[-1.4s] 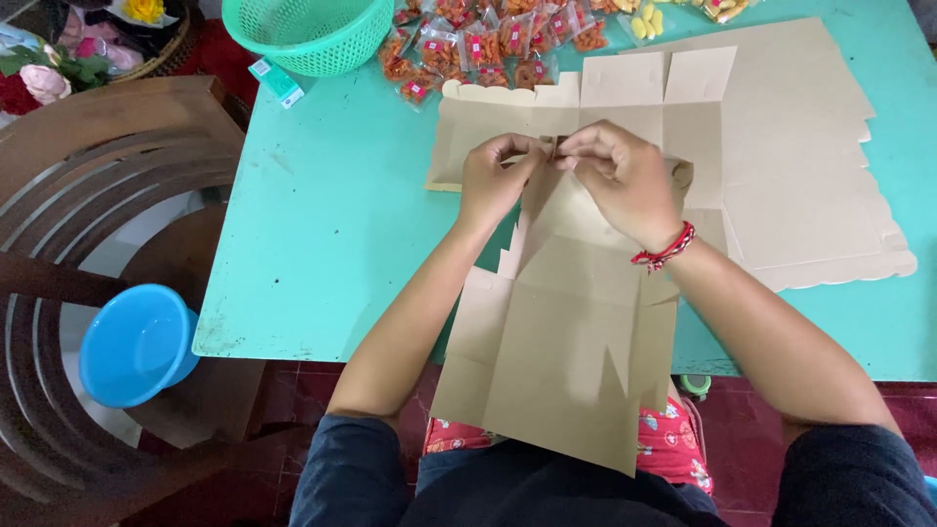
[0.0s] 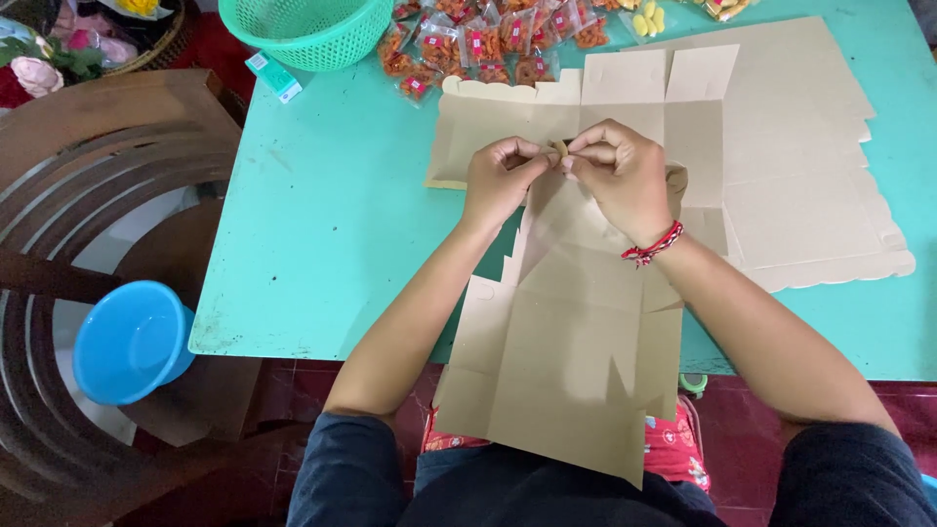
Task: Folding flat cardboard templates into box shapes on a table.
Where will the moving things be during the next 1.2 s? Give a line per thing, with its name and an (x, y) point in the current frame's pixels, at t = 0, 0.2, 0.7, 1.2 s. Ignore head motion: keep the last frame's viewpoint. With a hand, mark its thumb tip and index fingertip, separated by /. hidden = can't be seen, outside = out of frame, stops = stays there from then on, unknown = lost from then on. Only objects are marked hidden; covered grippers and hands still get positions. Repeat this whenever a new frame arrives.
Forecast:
partly folded brown cardboard box template: (571, 319) (571, 319) (590, 304) (573, 272)
left hand: (544, 158)/(550, 153) (568, 152)/(563, 146) (577, 186)/(596, 118) (586, 136)/(605, 149)
right hand: (572, 160)/(572, 148) (578, 155)/(580, 136) (659, 131)/(609, 108) (687, 128)/(682, 132)

